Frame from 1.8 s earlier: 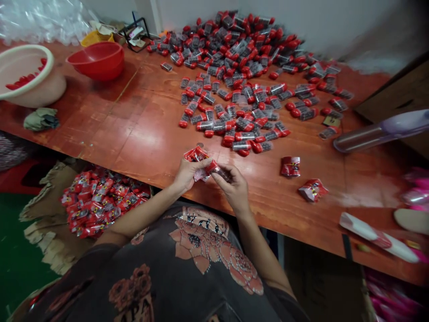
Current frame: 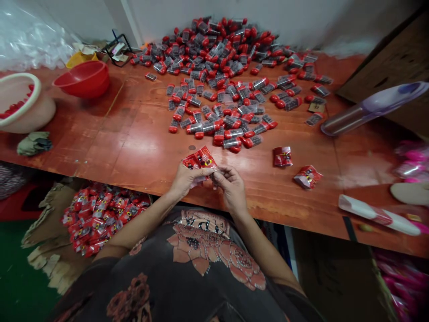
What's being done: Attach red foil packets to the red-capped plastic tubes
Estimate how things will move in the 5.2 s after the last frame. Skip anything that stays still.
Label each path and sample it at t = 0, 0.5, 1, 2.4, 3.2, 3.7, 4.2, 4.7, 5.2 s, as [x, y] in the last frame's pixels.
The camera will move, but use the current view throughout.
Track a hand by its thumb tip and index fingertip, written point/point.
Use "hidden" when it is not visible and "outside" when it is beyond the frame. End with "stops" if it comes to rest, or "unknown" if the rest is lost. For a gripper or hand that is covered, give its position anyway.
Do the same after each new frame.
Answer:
bunch of red foil packets: [199, 162] [198, 162] [199, 162] [197, 169] [189, 162] [187, 161] [191, 165] [194, 163] [194, 165]
red-capped plastic tube: hidden hidden hidden hidden hidden [218, 139] [214, 162] [213, 170] [216, 175]
left hand: [213, 169]/[208, 165] [209, 165]/[201, 162] [214, 168]/[203, 161] [208, 176]/[204, 169] [197, 157]/[192, 156] [191, 152]/[191, 150] [196, 151]/[194, 154] [208, 162]/[201, 160] [210, 165]/[201, 163]
right hand: [214, 174]/[218, 169] [215, 173]/[219, 168] [212, 176]/[216, 169] [209, 179]/[214, 177] [202, 160]/[197, 152] [218, 134]/[213, 133] [211, 168]/[208, 159] [209, 175]/[205, 161] [212, 181]/[208, 165]

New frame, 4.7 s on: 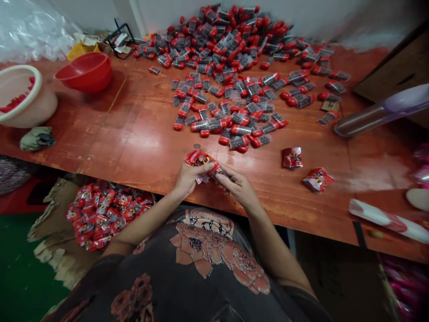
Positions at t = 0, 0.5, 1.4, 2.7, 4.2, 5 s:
red-capped plastic tube: [220, 171] [223, 177] [227, 177] [224, 180] [220, 176] [219, 179]
left hand: [215, 163]/[208, 161] [218, 167]/[207, 164] [219, 169]/[213, 164] [217, 175]/[213, 165] [208, 160]/[209, 163] [210, 163]/[207, 164]
right hand: [216, 176]/[211, 162] [219, 183]/[215, 166] [221, 183]/[219, 166] [219, 185]/[220, 167] [219, 183]/[217, 168] [218, 185]/[215, 170]

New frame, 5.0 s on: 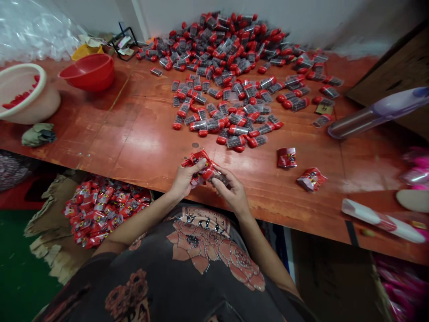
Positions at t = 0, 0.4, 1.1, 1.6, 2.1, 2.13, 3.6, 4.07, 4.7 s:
left hand: [207, 159]/[204, 161] [210, 168]/[206, 165] [205, 160]/[202, 161] [205, 159]/[203, 161] [207, 162]/[205, 162] [207, 162]/[205, 162] [207, 161]/[200, 159] [204, 154]/[197, 161] [209, 155]/[204, 160]

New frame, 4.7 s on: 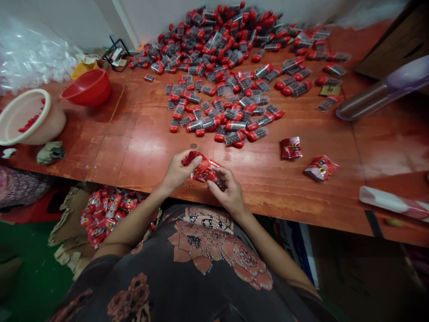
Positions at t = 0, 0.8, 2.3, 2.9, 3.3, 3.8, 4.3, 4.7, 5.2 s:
bunch of red foil packets: [200, 165] [197, 156] [190, 154] [194, 148] [195, 153] [192, 158] [199, 157] [200, 159] [193, 155]
red-capped plastic tube: [216, 179] [221, 144] [208, 148] [198, 161] [201, 163] [236, 156] [236, 143] stops
left hand: [202, 157]/[199, 162] [193, 153]/[189, 149] [195, 147]/[195, 155] [199, 145]/[195, 156] [200, 148]/[197, 160] [197, 147]/[195, 153] [206, 150]/[203, 157] [205, 149]/[202, 160] [192, 140]/[192, 151]
right hand: [209, 182]/[211, 169] [216, 156]/[213, 150] [205, 165]/[206, 152] [193, 178]/[190, 170] [195, 179]/[193, 173] [234, 158]/[232, 156] [211, 150]/[209, 154] [212, 152]/[209, 154] [228, 135]/[237, 128]

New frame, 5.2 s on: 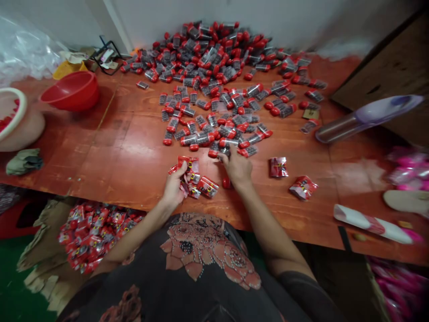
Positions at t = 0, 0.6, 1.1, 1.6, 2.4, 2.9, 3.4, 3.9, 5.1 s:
bunch of red foil packets: [188, 175] [188, 175] [195, 180] [195, 183] [188, 175] [190, 175] [193, 174] [192, 167] [193, 172]
red-capped plastic tube: [227, 153] [226, 156] [215, 172] [214, 173] [221, 168] [213, 175] [215, 178] [213, 179] [212, 184]
left hand: [187, 160]/[187, 170] [192, 163]/[190, 172] [206, 177]/[202, 180] [203, 179]/[202, 183] [190, 158]/[190, 165] [193, 159]/[192, 168] [196, 162]/[193, 171] [204, 172]/[198, 170] [207, 176]/[203, 173]
right hand: [222, 153]/[230, 146] [218, 160]/[231, 146] [209, 186]/[213, 161] [206, 190]/[209, 172] [219, 174]/[216, 169] [210, 179]/[206, 168] [209, 182]/[206, 169] [206, 184]/[208, 169] [205, 187]/[208, 178]

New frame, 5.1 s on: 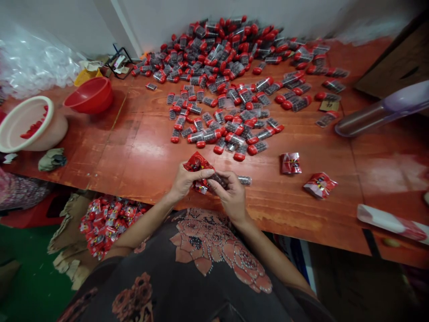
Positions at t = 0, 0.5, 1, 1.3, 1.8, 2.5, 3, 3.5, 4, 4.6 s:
bunch of red foil packets: [198, 166] [201, 164] [201, 165] [199, 166] [197, 168] [182, 179] [184, 179] [187, 180] [193, 183] [191, 184]
red-capped plastic tube: [217, 179] [218, 177] [217, 175] [214, 175] [212, 179] [196, 188] [201, 188] [207, 189] [209, 189] [213, 181]
left hand: [212, 170]/[208, 168] [212, 171]/[208, 172] [208, 168]/[201, 179] [207, 171]/[206, 175] [205, 175]/[202, 180] [185, 183]/[186, 186] [191, 182]/[189, 186] [200, 186]/[196, 181] [204, 190]/[200, 184] [186, 179]/[188, 177]
right hand: [210, 181]/[214, 173] [214, 177]/[218, 172] [215, 176]/[218, 172] [214, 175]/[213, 174] [214, 178]/[215, 174] [194, 188]/[196, 185] [197, 190]/[199, 183] [202, 194]/[203, 182] [203, 194]/[205, 179] [208, 187]/[209, 179]

